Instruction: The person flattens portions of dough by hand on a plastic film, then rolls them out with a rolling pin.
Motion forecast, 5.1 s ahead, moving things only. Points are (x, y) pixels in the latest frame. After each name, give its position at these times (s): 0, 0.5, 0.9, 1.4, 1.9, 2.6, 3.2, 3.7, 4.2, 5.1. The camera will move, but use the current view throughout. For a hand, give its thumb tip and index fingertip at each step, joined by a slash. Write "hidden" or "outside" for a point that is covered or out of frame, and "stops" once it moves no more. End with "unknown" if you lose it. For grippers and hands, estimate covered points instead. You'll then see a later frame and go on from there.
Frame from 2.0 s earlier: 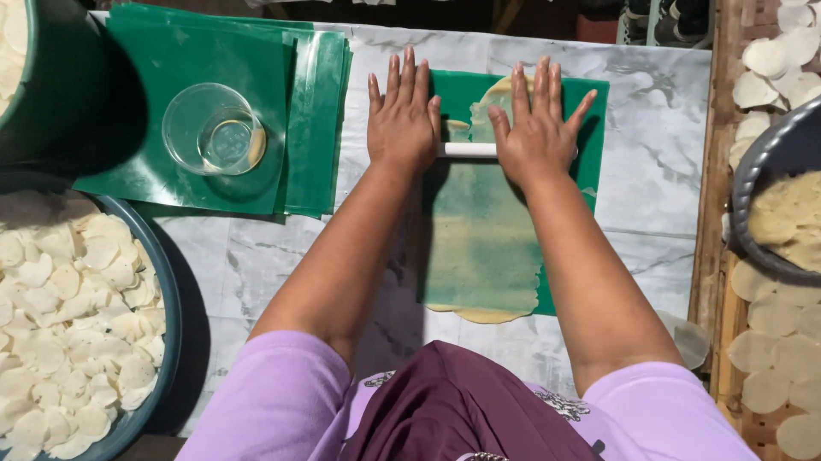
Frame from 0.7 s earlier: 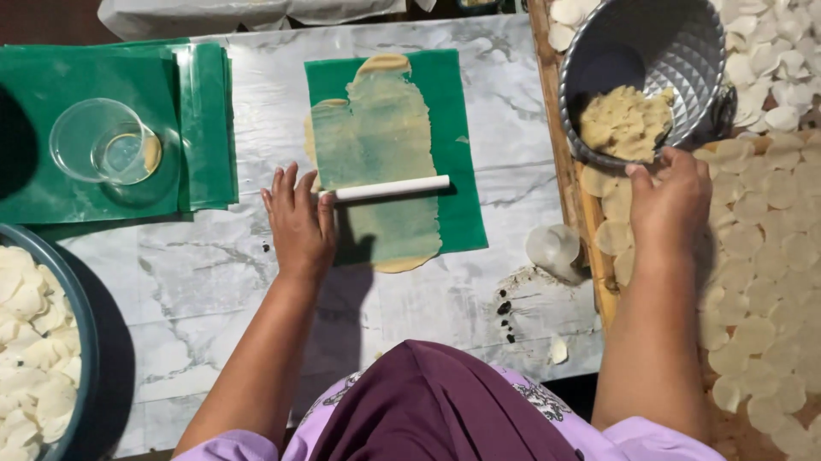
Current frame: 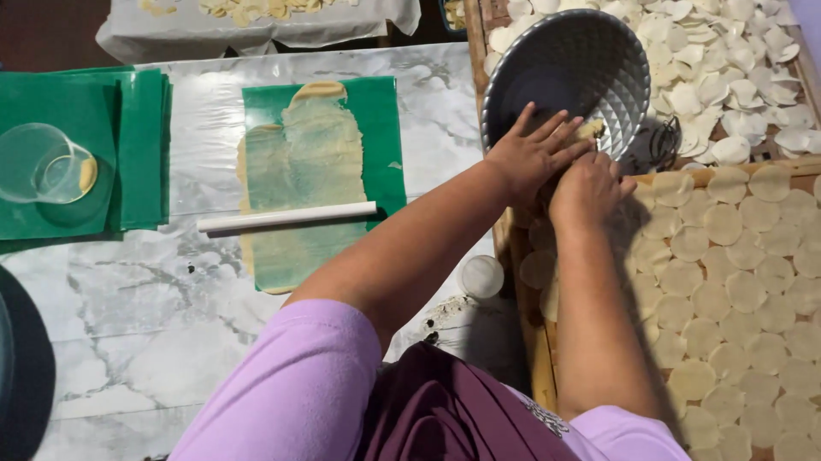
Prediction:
white rolling pin: (287, 216) (287, 216) (287, 216) (287, 216) (287, 216) (287, 216) (287, 216) (317, 209) (302, 183) (310, 161)
gray textured bowl: (566, 92) (573, 94) (573, 95) (569, 98) (571, 102) (524, 125) stops
large lump of dough: (577, 138) (575, 144) (576, 149) (574, 162) (574, 163) (563, 162) stops
small piece of dough: hidden hidden hidden (586, 199) (676, 233) (328, 167) (320, 154) (309, 153) (296, 153) (313, 149)
left hand: (539, 204)/(589, 140) (549, 194)/(582, 141) (549, 192)/(580, 143) (555, 189)/(577, 144) (558, 178)/(593, 137) (302, 242)/(291, 213) (310, 176)/(299, 137) (340, 149)/(322, 111) (256, 178)/(244, 151) (285, 165)/(267, 132)
right hand: (581, 164)/(585, 153) (569, 186)/(589, 169) (573, 186)/(577, 153) (580, 206)/(593, 186) (685, 238)/(704, 223) (331, 178)/(328, 160) (330, 147)/(322, 125) (362, 231)/(358, 216) (344, 198)/(336, 186) (334, 176)/(356, 131)

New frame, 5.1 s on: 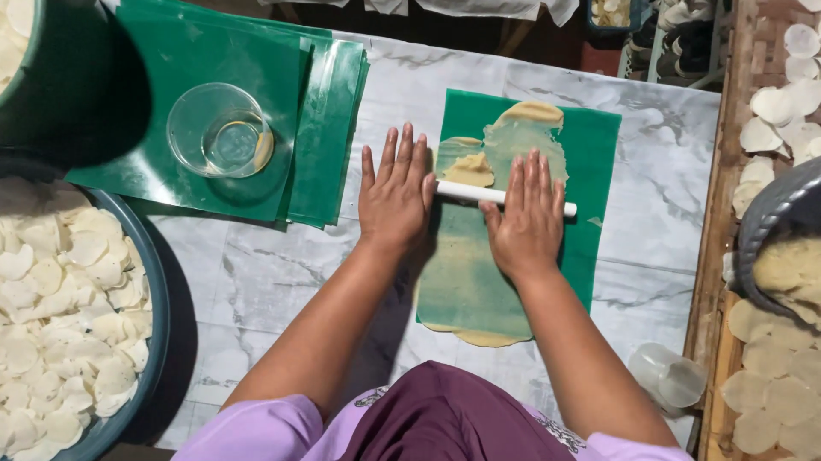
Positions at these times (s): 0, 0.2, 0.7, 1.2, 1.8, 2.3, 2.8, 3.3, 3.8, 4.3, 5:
white rolling pin: (490, 196) (491, 160) (485, 203) (489, 144) (484, 154) (486, 142) (465, 219) (476, 150) (475, 134) (476, 150) (495, 101)
left hand: (430, 177)/(419, 136) (430, 112)/(418, 72) (426, 208)/(412, 165) (429, 96)/(411, 55) (434, 141)/(419, 96) (432, 97)/(414, 52) (424, 230)/(416, 190) (435, 103)/(420, 62) (434, 110)/(419, 70) (434, 134)/(417, 92) (439, 73)/(427, 34)
right hand: (483, 202)/(520, 159) (487, 124)/(520, 83) (483, 233)/(516, 185) (490, 105)/(523, 63) (490, 156)/(527, 109) (504, 98)/(547, 60) (485, 265)/(511, 224) (500, 106)/(526, 66) (496, 122)/(536, 86) (493, 152)/(519, 106) (524, 123)/(508, 90)

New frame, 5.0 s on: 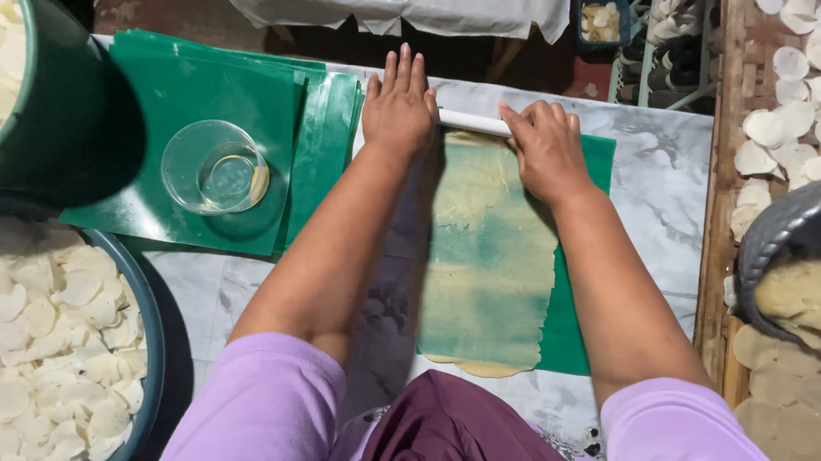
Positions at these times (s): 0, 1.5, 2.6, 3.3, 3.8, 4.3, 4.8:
white rolling pin: (485, 124) (477, 134) (501, 167) (495, 135) (490, 166) (473, 139) (464, 175)
left hand: (429, 94)/(416, 55) (430, 90)/(408, 46) (441, 173)/(440, 151) (453, 94)/(428, 47) (422, 167)/(406, 121) (422, 114)/(400, 73) (405, 101)/(381, 61)
right hand: (516, 143)/(499, 111) (493, 112)/(528, 67) (558, 189)/(544, 148) (511, 103)/(542, 58) (488, 193)/(521, 143) (475, 137)/(511, 87) (504, 120)/(535, 83)

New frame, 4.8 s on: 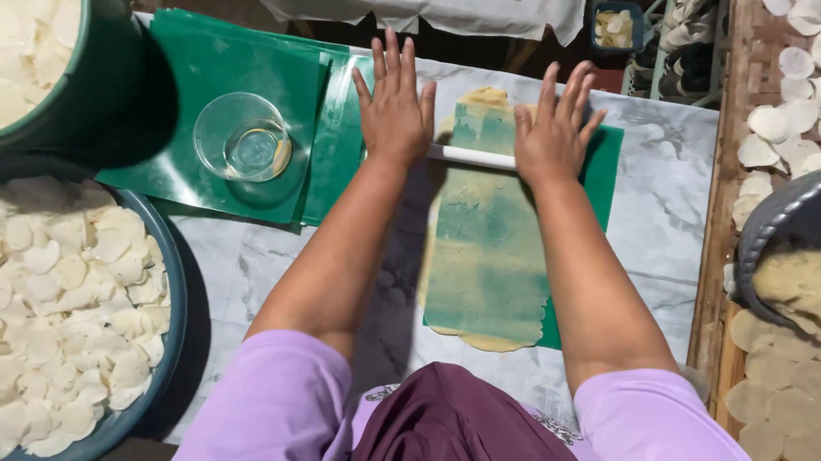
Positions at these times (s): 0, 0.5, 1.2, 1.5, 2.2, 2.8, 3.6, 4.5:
white rolling pin: (481, 159) (473, 195) (466, 243) (467, 246) (466, 228) (463, 259) (447, 335) (508, 379)
gray textured bowl: (788, 254) (788, 254) (788, 254) (788, 254) (788, 254) (788, 254) (788, 254) outside
large lump of dough: (790, 287) (790, 287) (790, 287) (790, 287) (790, 287) (790, 287) (790, 287) outside
left hand: (427, 83)/(406, 44) (415, 186)/(401, 141) (415, 215)/(404, 173) (414, 180)/(395, 143) (429, 163)/(412, 117) (429, 207)/(417, 162) (409, 323)/(405, 283) (801, 221)/(758, 155)
right hand: (522, 105)/(554, 71) (497, 211)/(533, 168) (493, 231)/(521, 191) (513, 194)/(541, 161) (501, 172)/(535, 137) (497, 213)/(522, 177) (725, 311)/(743, 321) (814, 250)/(812, 214)

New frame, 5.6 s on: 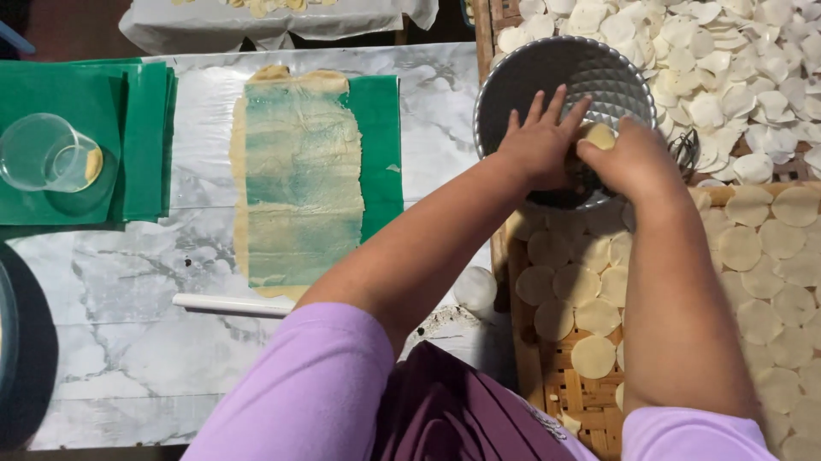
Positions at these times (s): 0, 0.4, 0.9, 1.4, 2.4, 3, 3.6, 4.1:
gray textured bowl: (566, 122) (556, 123) (557, 127) (561, 123) (577, 107) stops
large lump of dough: (575, 147) (540, 149) (540, 153) (549, 150) (545, 142) stops
rounded piece of dough: hidden hidden (587, 155) (634, 193) (394, 231) hidden hidden (380, 227)
small translucent plastic cup: (475, 288) (475, 288) (475, 288) (475, 288) (475, 288) (493, 258) (483, 246) (552, 249)
left hand: (576, 189)/(589, 97) (564, 156)/(568, 123) (565, 158)/(567, 128) (614, 181)/(584, 104) (358, 257)/(358, 227) (419, 205)/(422, 175) (446, 214)/(421, 162) (273, 292)/(256, 272)
right hand: (580, 146)/(625, 122) (567, 161)/(595, 141) (574, 177)/(588, 148) (623, 220)/(649, 181) (407, 235)/(409, 214) (440, 250)/(439, 241) (466, 260)/(464, 247) (520, 254)/(537, 223)

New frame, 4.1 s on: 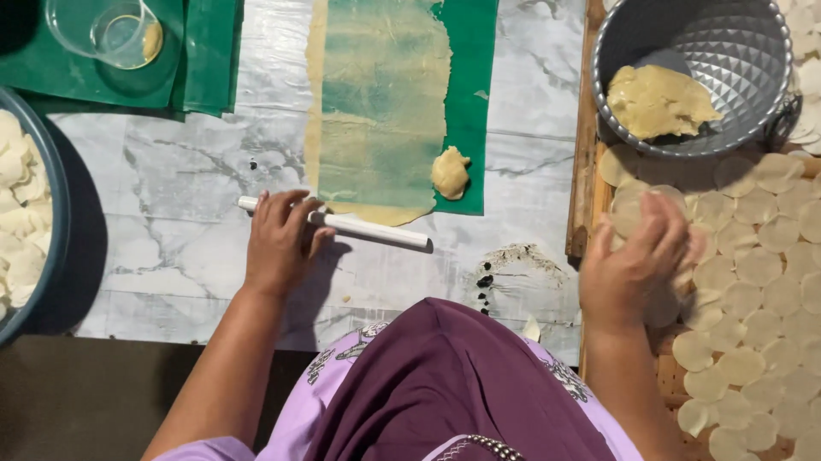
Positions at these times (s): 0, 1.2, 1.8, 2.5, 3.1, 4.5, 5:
white rolling pin: (336, 222) (444, 181) (453, 174) (456, 151) (453, 165) (454, 145) (443, 155)
left hand: (329, 224)/(316, 200) (422, 160)/(413, 116) (426, 150)/(415, 107) (428, 133)/(419, 85) (415, 168)/(405, 126) (420, 125)/(413, 82) (411, 157)/(404, 114)
right hand: (600, 221)/(635, 191) (472, 179)/(508, 144) (484, 170)/(502, 174) (500, 159)/(515, 137) (488, 194)/(520, 154) (486, 143)/(520, 106) (475, 170)/(495, 130)

